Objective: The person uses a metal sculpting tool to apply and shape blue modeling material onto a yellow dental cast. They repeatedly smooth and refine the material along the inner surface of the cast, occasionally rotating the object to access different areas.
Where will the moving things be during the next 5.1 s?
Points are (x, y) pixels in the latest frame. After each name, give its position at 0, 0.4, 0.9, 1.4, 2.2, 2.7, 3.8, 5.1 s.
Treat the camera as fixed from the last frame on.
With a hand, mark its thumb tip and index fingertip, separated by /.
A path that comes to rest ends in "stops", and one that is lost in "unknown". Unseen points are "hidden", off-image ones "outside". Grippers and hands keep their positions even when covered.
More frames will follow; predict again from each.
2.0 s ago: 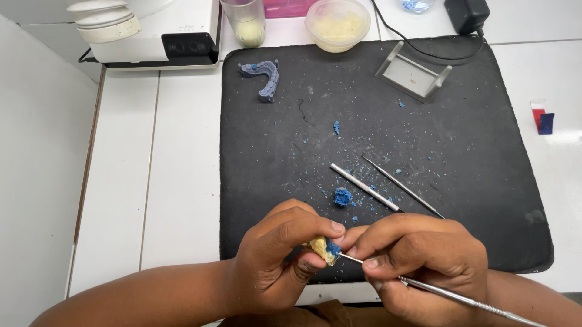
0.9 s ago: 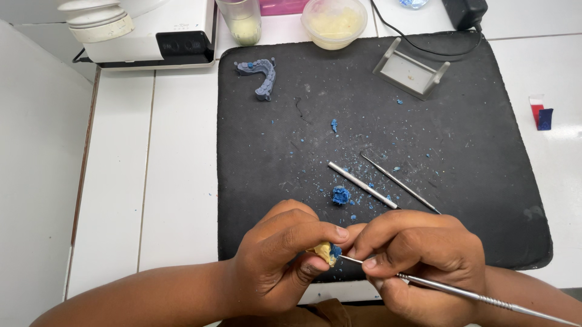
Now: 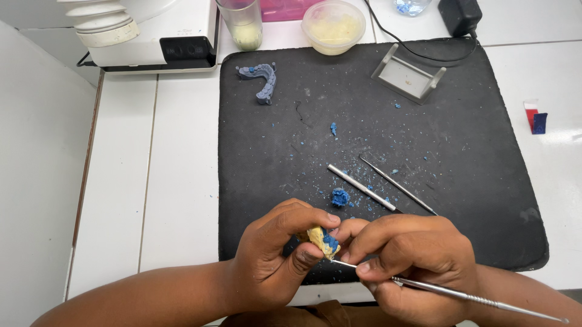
yellow dental cast with blue wax: (323, 243) (317, 250) (300, 223) (316, 222) (320, 240) (325, 246) (332, 252) (336, 253)
metal sculpting tool with flat blade: (446, 292) (461, 246) (465, 247) (452, 266) (446, 277) (453, 272) (415, 296) (419, 298)
left hand: (318, 255)/(331, 221) (323, 286)/(326, 269) (339, 248)/(350, 243) (303, 222)/(328, 200) (319, 253)/(339, 228) (313, 254)/(330, 234) (332, 267)/(322, 256) (332, 271)/(326, 256)
right hand: (379, 278)/(381, 281) (390, 229)/(394, 225) (387, 223)/(394, 227) (378, 245)/(388, 245) (371, 260)/(392, 268) (381, 268)/(393, 265) (365, 274)/(385, 271) (368, 271)/(387, 271)

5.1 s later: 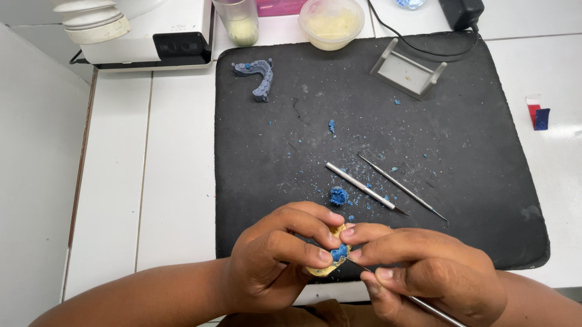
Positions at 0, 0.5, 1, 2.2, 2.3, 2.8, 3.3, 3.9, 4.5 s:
yellow dental cast with blue wax: (334, 255) (333, 255) (334, 255) (331, 257) (332, 257) (333, 257) (338, 237) (346, 241) (337, 215)
metal sculpting tool with flat blade: (418, 302) (421, 302) (418, 303) (413, 304) (414, 304) (414, 307) (457, 294) (417, 280) (411, 253)
left hand: (330, 273)/(323, 259) (334, 269)/(320, 256) (335, 268)/(320, 254) (334, 261)/(323, 251) (332, 262)/(323, 252) (332, 265)/(323, 254) (325, 263)/(315, 261) (318, 280)/(318, 243) (314, 248)/(313, 232)
right hand: (367, 273)/(386, 274) (373, 277)/(392, 278) (365, 273)/(383, 276) (360, 271)/(382, 275) (363, 269)/(385, 275) (362, 278)/(380, 273) (420, 288)/(413, 254) (357, 253)/(355, 233) (346, 241)/(344, 208)

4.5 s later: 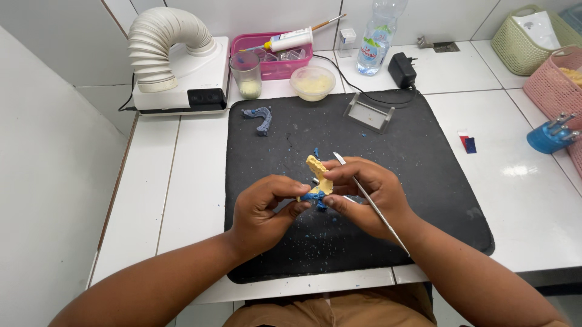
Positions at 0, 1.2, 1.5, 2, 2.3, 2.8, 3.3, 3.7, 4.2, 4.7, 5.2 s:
yellow dental cast with blue wax: (321, 182) (316, 199) (317, 197) (312, 197) (308, 193) (306, 193) (313, 206) (312, 198) (308, 202) stops
metal sculpting tool with flat blade: (371, 203) (372, 191) (373, 194) (372, 195) (369, 200) (369, 206) (375, 213) (405, 204) (383, 208) (383, 242) (383, 246)
left hand: (306, 208)/(305, 193) (317, 233)/(305, 228) (318, 235)/(311, 226) (321, 234)/(306, 186) (320, 230)/(297, 191) (321, 227)/(294, 192) (304, 207)/(308, 201) (309, 224)/(315, 174) (315, 233)/(312, 175) (312, 233)/(315, 178) (313, 234)/(316, 180)
right hand: (328, 201)/(325, 177) (332, 191)/(319, 183) (332, 191)/(321, 184) (327, 192)/(320, 183) (326, 195)/(322, 185) (325, 212)/(321, 194) (331, 206)/(324, 191) (374, 177)/(348, 173) (345, 194)/(347, 188) (337, 230)/(344, 227) (334, 226)/(338, 227)

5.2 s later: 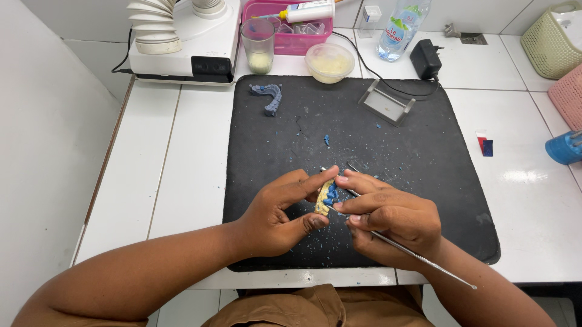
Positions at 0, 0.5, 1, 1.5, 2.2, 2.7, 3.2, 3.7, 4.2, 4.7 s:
yellow dental cast with blue wax: (326, 197) (327, 197) (325, 203) (324, 203) (324, 207) (324, 207) (325, 208) (325, 208) (324, 207) (322, 213)
metal sculpting tool with flat blade: (402, 247) (416, 234) (407, 242) (407, 244) (407, 247) (407, 247) (410, 247) (408, 246) (419, 234) (414, 197)
left hand: (327, 227)/(335, 171) (329, 224)/(335, 170) (327, 235)/(332, 176) (325, 236)/(331, 175) (325, 239)/(331, 177) (325, 238)/(331, 178) (328, 243)/(333, 179) (327, 240)/(332, 179) (328, 241)/(329, 180) (310, 241)/(339, 182)
right hand: (349, 221)/(355, 222) (360, 229)/(372, 228) (353, 229)/(362, 222) (350, 230)/(363, 228) (346, 232)/(361, 231) (345, 233)/(362, 231) (350, 231)/(366, 228) (348, 230)/(364, 229) (364, 223)/(374, 217) (363, 199)/(368, 191)

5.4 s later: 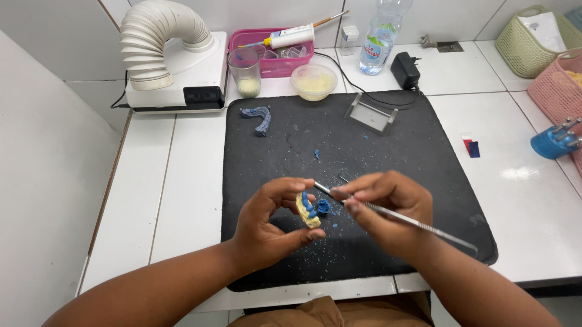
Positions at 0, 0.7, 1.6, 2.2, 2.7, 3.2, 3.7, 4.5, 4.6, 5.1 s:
yellow dental cast with blue wax: (307, 210) (308, 213) (311, 206) (311, 218) (315, 217) (315, 214) (318, 214) (317, 218) stops
metal sculpting tool with flat blade: (405, 219) (386, 252) (398, 250) (394, 257) (387, 259) (396, 253) stops
left hand: (317, 239)/(302, 189) (320, 229)/(299, 201) (323, 235)/(306, 182) (324, 238)/(306, 203) (327, 231)/(311, 206) (328, 238)/(309, 199) (328, 235)/(311, 200) (328, 234)/(312, 206) stops
right hand: (353, 204)/(361, 203) (335, 233)/(345, 231) (346, 233)/(356, 231) (341, 237)/(354, 236) (334, 234)/(351, 235) (340, 231)/(357, 234) (337, 233)/(356, 234) (336, 234)/(352, 233) (336, 235)/(352, 234) (340, 239)/(356, 240)

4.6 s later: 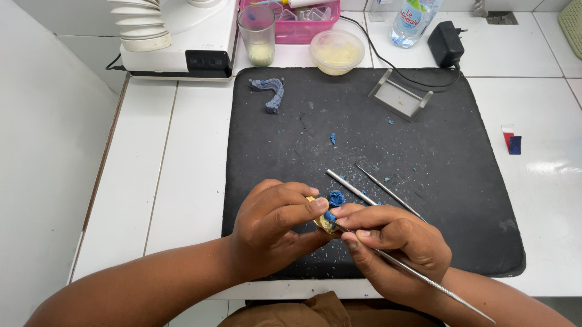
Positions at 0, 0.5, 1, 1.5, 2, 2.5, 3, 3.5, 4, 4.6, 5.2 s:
yellow dental cast with blue wax: (326, 221) (325, 222) (327, 224) (326, 225) (326, 225) (326, 225) (325, 225) (296, 228) (291, 202) (300, 188) (437, 113)
metal sculpting tool with flat blade: (416, 273) (421, 273) (423, 268) (423, 268) (422, 265) (422, 265) (424, 265) (414, 229) (437, 203) (420, 177) (507, 213)
left hand: (337, 239)/(323, 208) (337, 241)/(321, 209) (337, 242)/(321, 213) (337, 241)/(321, 212) (337, 241)/(321, 212) (337, 242)/(322, 211) (335, 240)/(321, 211) (283, 239)/(319, 194) (282, 212)/(305, 170) (322, 205)/(296, 182) (449, 175)/(463, 104)
right hand: (347, 240)/(366, 242) (351, 246)/(371, 251) (355, 245)/(370, 245) (354, 247)/(372, 250) (356, 244)/(370, 241) (355, 245)/(370, 243) (356, 245)/(371, 246) (356, 212)/(366, 206) (364, 203)/(375, 204) (411, 188)/(421, 173) (438, 122)/(460, 93)

